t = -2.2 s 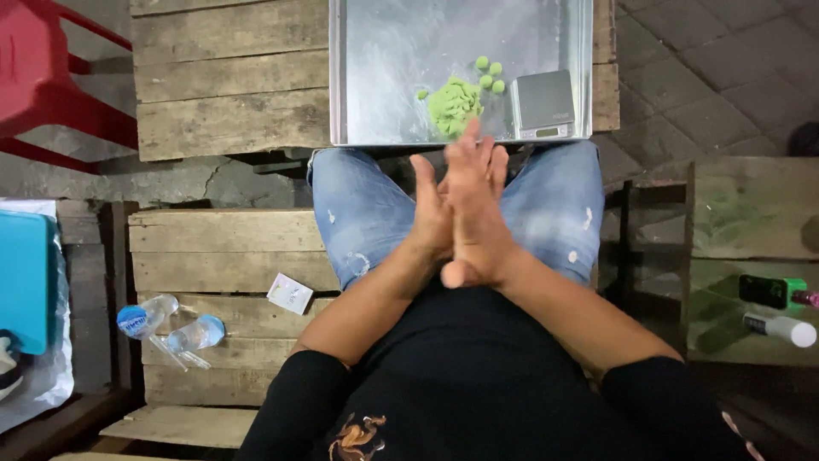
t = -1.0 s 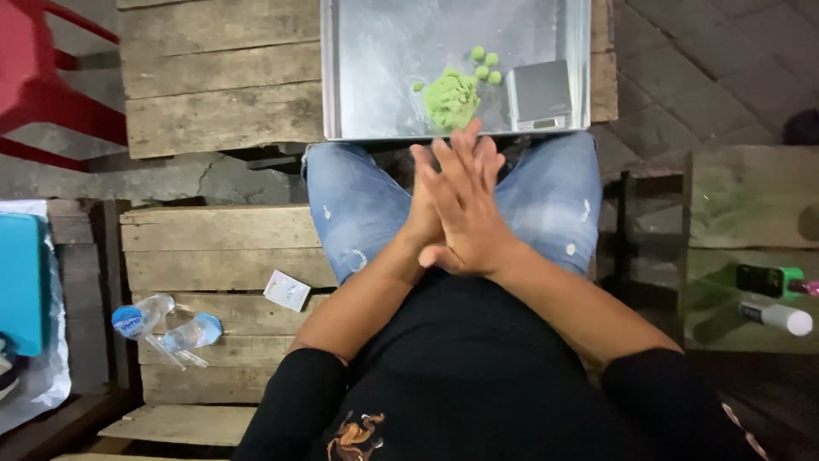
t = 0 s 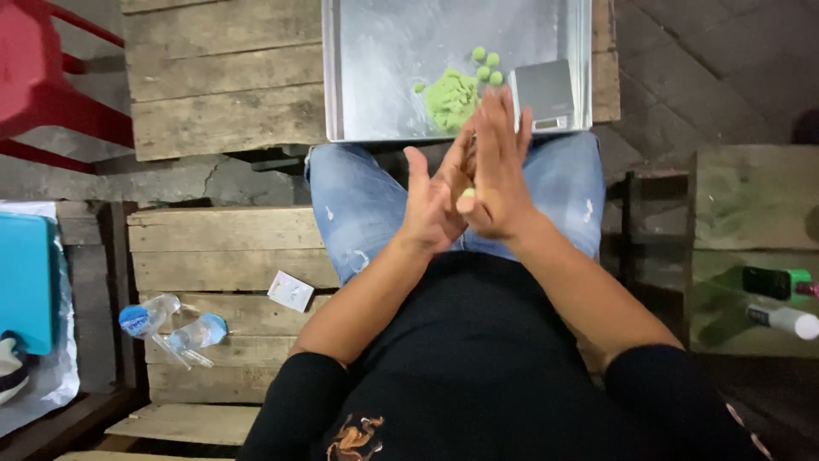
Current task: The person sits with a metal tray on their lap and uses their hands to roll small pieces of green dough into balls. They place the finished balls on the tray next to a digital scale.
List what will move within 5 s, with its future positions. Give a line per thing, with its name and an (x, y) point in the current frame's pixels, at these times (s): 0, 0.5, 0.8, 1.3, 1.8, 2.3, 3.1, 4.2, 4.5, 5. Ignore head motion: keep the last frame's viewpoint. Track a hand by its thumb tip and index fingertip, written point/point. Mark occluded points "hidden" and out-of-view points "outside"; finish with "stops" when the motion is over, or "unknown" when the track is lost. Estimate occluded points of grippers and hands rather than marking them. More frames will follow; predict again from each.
green dough ball: (493, 59) (493, 59) (493, 59) (493, 59) (493, 59) (493, 59) (493, 59) (493, 59) (497, 65) (486, 20)
green dough ball: (468, 195) (469, 216) (477, 211) (465, 210) (454, 158) (448, 127) (478, 38) stops
left hand: (405, 150)/(474, 120) (407, 184)/(437, 107) (432, 239)/(443, 126) (413, 191)/(433, 111) (426, 211)/(433, 122) (437, 128)/(447, 145) (486, 141)/(480, 131) (482, 177)/(471, 179) stops
right hand: (457, 214)/(477, 108) (523, 234)/(503, 131) (548, 192)/(511, 103) (485, 228)/(486, 130) (442, 192)/(451, 90) (440, 120)/(455, 65) (489, 80)/(499, 57) (498, 58)/(496, 50) (495, 73)/(493, 67) (484, 26)/(488, 19)

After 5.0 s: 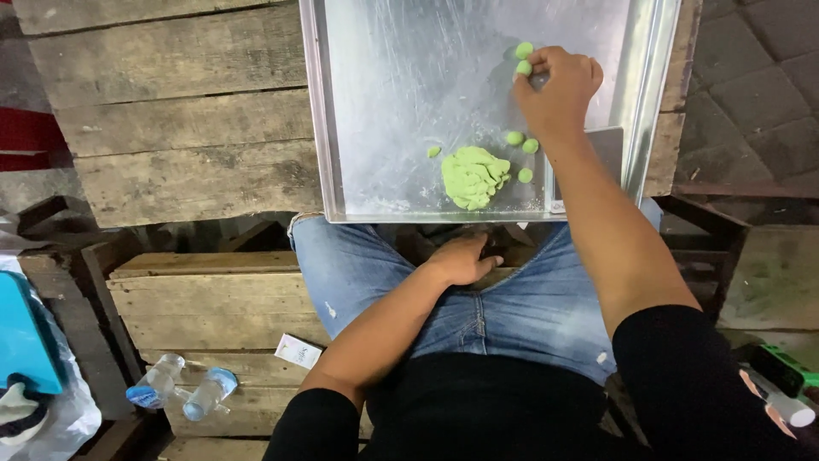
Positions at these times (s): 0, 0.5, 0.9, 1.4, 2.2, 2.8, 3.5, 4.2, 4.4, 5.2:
green dough ball: (514, 138) (514, 138) (519, 132) (508, 50) stops
green dough ball: (530, 146) (530, 146) (530, 146) (530, 146) (530, 146) (519, 86) (507, 70) stops
left hand: (503, 258)/(485, 238) (504, 259)/(488, 233) (506, 256)/(486, 235) (504, 257)/(494, 245) (507, 258)/(491, 240) (507, 259)/(493, 243) stops
right hand: (519, 74)/(526, 65) (516, 119)/(523, 110) (513, 139)/(517, 129) (507, 58)/(508, 47) (533, 119)/(534, 123) (516, 93)/(521, 80) (502, 91)/(502, 31) (525, 89)/(503, 42) (528, 86)/(505, 44) (505, 91)/(509, 39)

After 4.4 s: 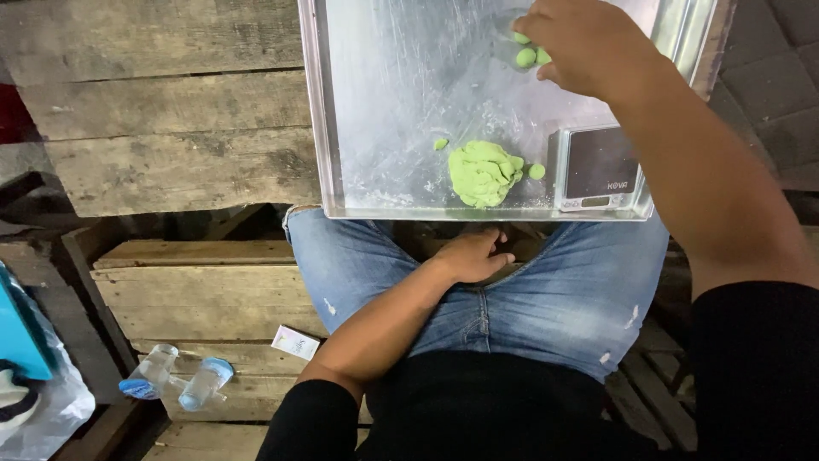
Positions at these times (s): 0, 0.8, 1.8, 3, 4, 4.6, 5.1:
green dough ball: (536, 172) (536, 172) (536, 172) (539, 43) stops
left hand: (513, 257)/(503, 241) (513, 258)/(501, 242) (514, 256)/(501, 241) (513, 256)/(499, 244) (513, 257)/(500, 245) (497, 216)/(495, 161) (496, 162)/(503, 147)
right hand: (546, 75)/(523, 26) (521, 79)/(527, 20) (522, 67)/(525, 22) (527, 59)/(543, 33) (545, 67)/(539, 14) (500, 188)/(507, 145) (497, 176)/(504, 147)

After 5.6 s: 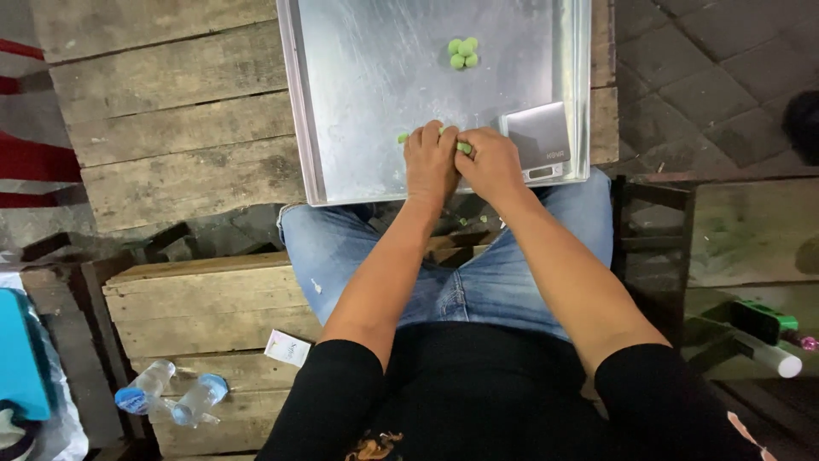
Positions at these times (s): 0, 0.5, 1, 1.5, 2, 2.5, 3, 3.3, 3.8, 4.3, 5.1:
small piece of green dough: (463, 149) (499, 159) (461, 214) (453, 216) (456, 219) (451, 218) (448, 215) (450, 215) stops
left hand: (455, 140)/(453, 131) (464, 160)/(450, 121) (461, 221)/(458, 209) (451, 222)/(450, 214) (452, 225)/(452, 213) (447, 222)/(449, 215) (443, 209)/(446, 207) (444, 212)/(445, 213) (446, 216)/(449, 208) (458, 219)/(456, 210) (447, 215)/(448, 207)
right hand: (455, 151)/(458, 137) (501, 166)/(500, 152) (464, 221)/(465, 209) (462, 220)/(454, 216) (459, 222)/(462, 214) (458, 225)/(458, 214) (452, 226)/(449, 207) (452, 223)/(451, 209) (457, 221)/(459, 210) (464, 212)/(463, 212) (458, 220)/(456, 211)

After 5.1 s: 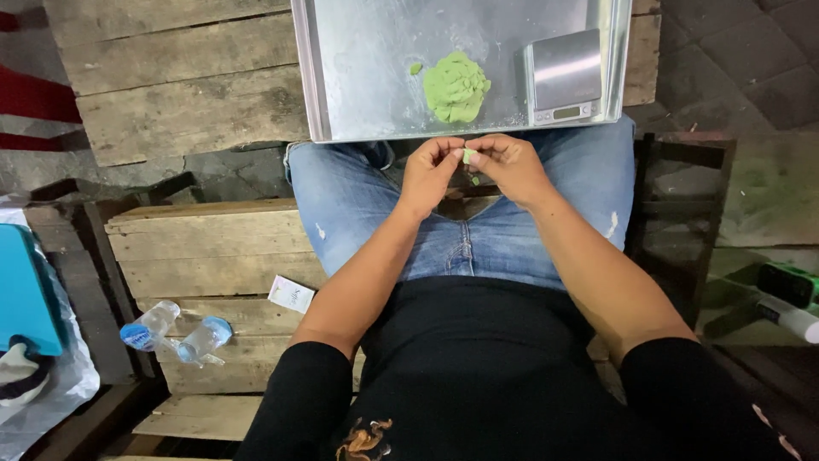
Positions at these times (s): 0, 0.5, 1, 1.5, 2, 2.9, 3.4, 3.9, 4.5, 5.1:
small piece of green dough: (468, 155) (474, 156) (507, 130) (480, 145) (474, 145) (469, 144) (473, 142) (487, 132) (495, 125) (484, 139)
left hand: (460, 152)/(462, 144) (462, 155)/(467, 153) (444, 97)/(457, 78) (480, 155)/(480, 134) (467, 150)/(469, 139) (464, 150)/(463, 138) (472, 147)/(468, 136) (469, 149)/(476, 123) (477, 152)/(485, 119) (480, 144)/(480, 130)
right hand: (472, 158)/(471, 149) (470, 162)/(472, 150) (510, 138)/(514, 120) (488, 148)/(489, 138) (482, 142)/(480, 137) (478, 146)/(477, 139) (481, 141)/(479, 136) (495, 137)/(495, 126) (498, 133)/(515, 111) (480, 149)/(489, 131)

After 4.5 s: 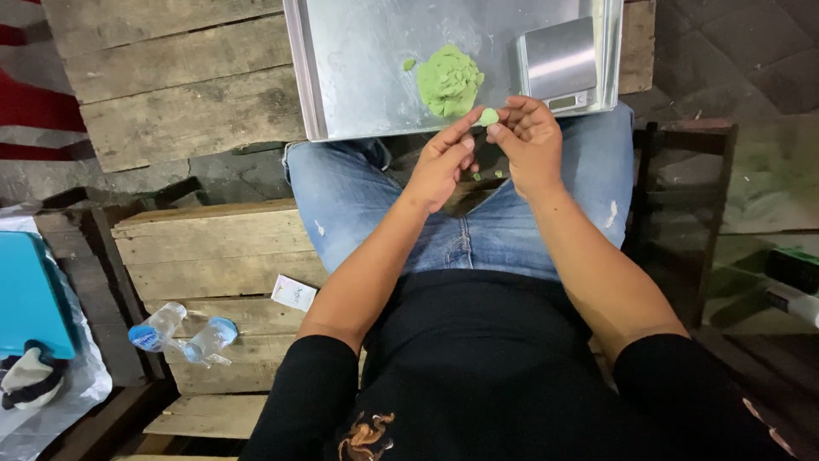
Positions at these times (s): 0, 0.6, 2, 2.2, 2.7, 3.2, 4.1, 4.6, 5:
small piece of green dough: (488, 117) (477, 131) (467, 172) (467, 184) (466, 181) (459, 180) (455, 183) stops
left hand: (471, 145)/(477, 111) (473, 136)/(474, 123) (464, 178)/(465, 161) (462, 192)/(465, 178) (459, 183)/(464, 173) (455, 184)/(460, 173) (453, 182)/(458, 180) (445, 173)/(448, 173) (450, 179)/(457, 176)
right hand: (492, 125)/(508, 102) (474, 142)/(483, 123) (471, 181)/(471, 166) (472, 189)/(471, 176) (476, 183)/(470, 170) (468, 180)/(466, 170) (462, 193)/(467, 178) (462, 198)/(451, 181) (463, 195)/(464, 191)

